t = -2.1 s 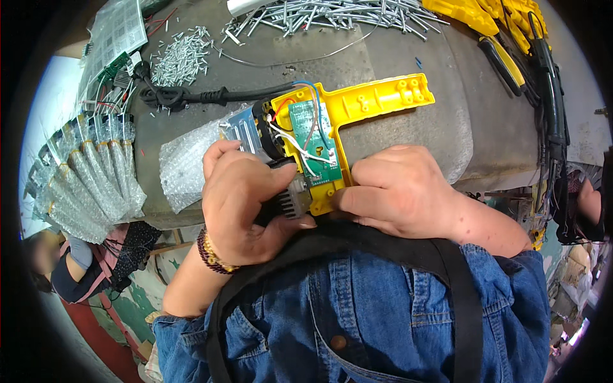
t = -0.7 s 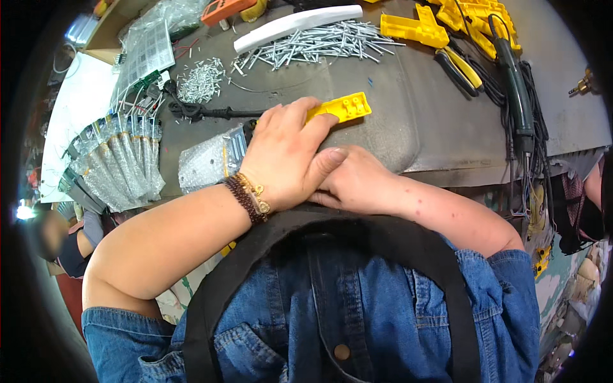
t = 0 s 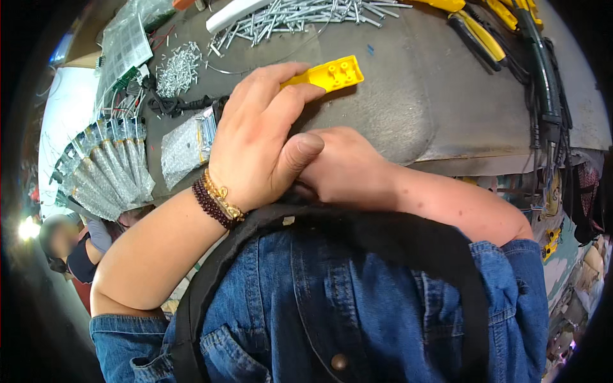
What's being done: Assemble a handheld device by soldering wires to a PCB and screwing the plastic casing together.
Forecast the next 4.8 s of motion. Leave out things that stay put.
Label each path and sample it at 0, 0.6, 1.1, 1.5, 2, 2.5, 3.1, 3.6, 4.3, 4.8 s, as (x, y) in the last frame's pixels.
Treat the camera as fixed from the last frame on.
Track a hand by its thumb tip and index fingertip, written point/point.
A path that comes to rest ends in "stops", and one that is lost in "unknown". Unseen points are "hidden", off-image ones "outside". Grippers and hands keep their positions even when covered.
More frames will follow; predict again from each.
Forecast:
yellow device body with circuit board and wrapped plate: (292, 101) (264, 131) (273, 120) (272, 120) (266, 118) (250, 123) stops
dark green electric screwdriver: (544, 81) (544, 81) (544, 81) (544, 81) (544, 81) (544, 81) hidden (363, 8) (190, 14) (183, 31)
left hand: (331, 145)/(310, 88) (157, 80)/(196, 67) (297, 109)/(292, 87) (298, 108)/(290, 83) (275, 89)/(275, 75) (234, 75)/(241, 59) (234, 38)/(233, 34) (223, 61)/(221, 60) (229, 93)/(225, 59) (231, 95)/(226, 55)
right hand: (297, 183)/(303, 182) (293, 187)/(292, 179) (293, 188)/(293, 183) (295, 190)/(293, 186) (281, 180)/(286, 171) (306, 159)/(303, 131) unknown

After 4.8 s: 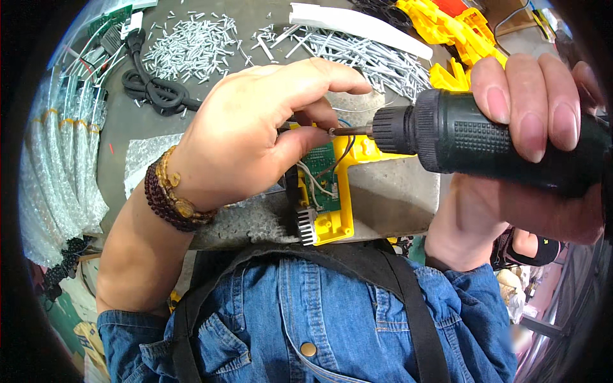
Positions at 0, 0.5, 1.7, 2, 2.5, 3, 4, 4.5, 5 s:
yellow device body with circuit board and wrapped plate: (322, 174) (322, 174) (322, 182) (318, 182) (313, 182) (313, 182) (295, 183) (307, 184) (311, 160)
dark green electric screwdriver: (493, 136) (498, 166) (476, 210) (497, 222) (530, 133) (519, 138) (496, 148) stops
black bundled power cord: (159, 92) (159, 92) (159, 92) (159, 92) (164, 101) outside (453, 164) (433, 165) (446, 168)
small silver screw: (332, 132) (336, 152) hidden hidden hidden hidden hidden hidden hidden
left hand: (307, 132)/(350, 91) (293, 121)/(337, 77) (293, 145)/(330, 138) (296, 143)/(320, 138) (131, 110)/(151, 75) unknown
right hand: (582, 221)/(570, 67) (576, 240)/(575, 83) (515, 239)/(435, 41) (508, 270)/(453, 77) (512, 134)/(514, 130) (532, 104)/(508, 45) (429, 162)/(433, 147) (419, 162)/(416, 152) (447, 98)/(450, 72)

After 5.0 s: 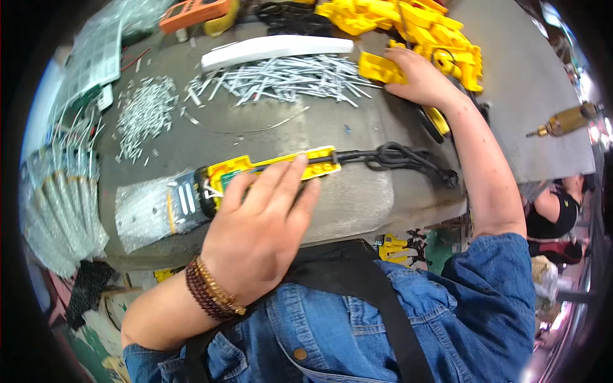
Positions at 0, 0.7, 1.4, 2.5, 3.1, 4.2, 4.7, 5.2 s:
yellow device body with circuit board and wrapped plate: (235, 180) (236, 183) (238, 196) (238, 200) (249, 197) (245, 197) (242, 201) (253, 206)
yellow casing cover half: (385, 67) (485, 198) (268, 184) (248, 196) (261, 191) (261, 192) (254, 196) (262, 206)
long silver screw: hidden hidden hidden hidden hidden hidden (358, 115) (278, 185)
left hand: (294, 234)/(310, 185) (296, 231)/(304, 199) (303, 281)/(323, 259) (219, 175)/(223, 140) (234, 154)/(227, 165) (227, 163)/(230, 163) (247, 140)/(250, 125) (274, 136)/(265, 122)
right hand: (392, 82)/(388, 55) (450, 221)/(419, 198) (293, 178)/(287, 138) (263, 244)/(258, 243) (254, 136)/(275, 152) (365, 62)/(375, 66) (350, 112)/(350, 107) (306, 190)/(309, 190)

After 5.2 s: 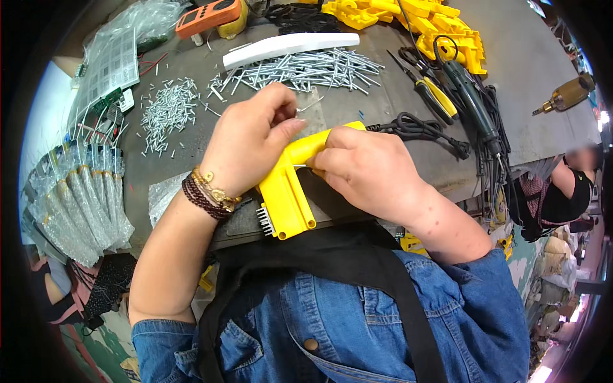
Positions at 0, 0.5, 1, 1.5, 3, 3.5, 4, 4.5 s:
yellow device body with circuit board and wrapped plate: (278, 187) (281, 192) (275, 196) (289, 198) (269, 179) stops
yellow casing cover half: (286, 187) (291, 189) (285, 194) (297, 195) (285, 171) (283, 173) (278, 180) (278, 180)
left hand: (295, 122)/(286, 110) (301, 131)/(316, 113) (302, 136)/(318, 113) (311, 141)/(325, 125) (269, 176)/(258, 153) (267, 182)/(257, 156) (165, 171)/(155, 153) (174, 156)/(169, 156)
right hand: (327, 170)/(329, 171) (317, 123)/(312, 114) (216, 105)/(212, 100) (328, 130)/(307, 123) unknown

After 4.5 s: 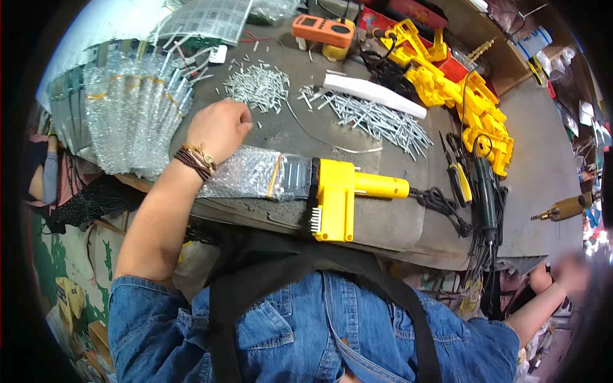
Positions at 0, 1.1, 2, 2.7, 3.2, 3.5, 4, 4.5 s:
yellow device body with circuit board and wrapped plate: (330, 190) (330, 190) (330, 190) (330, 190) (330, 190) (330, 190) (337, 213) (338, 219)
dark green electric screwdriver: (487, 196) (487, 196) (487, 196) (484, 181) (499, 208) (513, 200) (488, 151) (495, 160)
yellow casing cover half: (339, 191) (339, 191) (339, 191) (339, 191) (339, 191) (339, 191) (341, 218) (341, 223)
left hand: (246, 126)/(240, 123) (254, 129)/(252, 119) (334, 155)/(330, 153) (242, 126)/(237, 120) (391, 168)/(387, 165) (389, 173)/(385, 170) (367, 200)/(375, 180) (370, 205)/(384, 182)
right hand: (576, 238)/(580, 228) (322, 119)/(328, 110) (403, 203)/(400, 194) (480, 194)/(495, 178) (482, 221)/(484, 174) (517, 217)/(503, 159) (475, 161)/(442, 134) (519, 190)/(471, 138)

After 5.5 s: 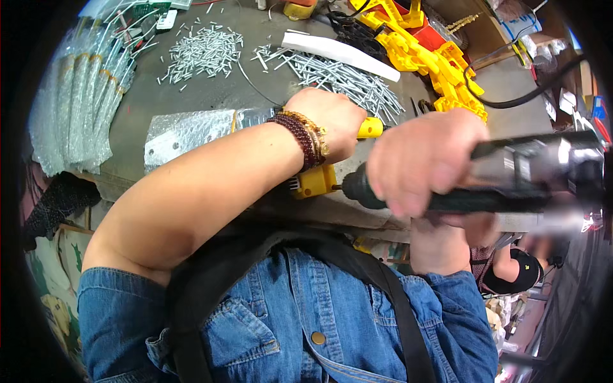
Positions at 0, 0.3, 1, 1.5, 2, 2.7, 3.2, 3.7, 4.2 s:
yellow device body with circuit board and wrapped plate: (314, 174) (314, 178) (307, 180) (256, 144) (301, 156) (292, 156) (306, 169) stops
dark green electric screwdriver: (479, 177) (440, 160) (387, 164) (422, 179) outside (453, 138) (418, 183) (409, 181) (408, 183)
yellow casing cover half: (319, 179) (320, 180) (314, 181) (313, 171) (312, 158) (305, 159) (315, 172) stops
long silver screw: hidden hidden hidden hidden hidden (333, 163) (330, 189) hidden hidden
left hand: (343, 134)/(346, 129) (348, 136)/(344, 134) (365, 133)/(354, 133) (360, 153)/(349, 142) (306, 155)/(303, 135) (284, 174)/(304, 130) (269, 185)/(298, 135) (268, 182)/(303, 134) (267, 183)/(306, 136)
right hand: (475, 242)/(438, 183) (483, 240)/(421, 162) (455, 259)/(379, 176) (469, 271)/(397, 267) (422, 129)/(371, 53) (515, 203)/(496, 126) (459, 190)/(452, 172) (448, 193)/(441, 178) (451, 199)/(444, 181)

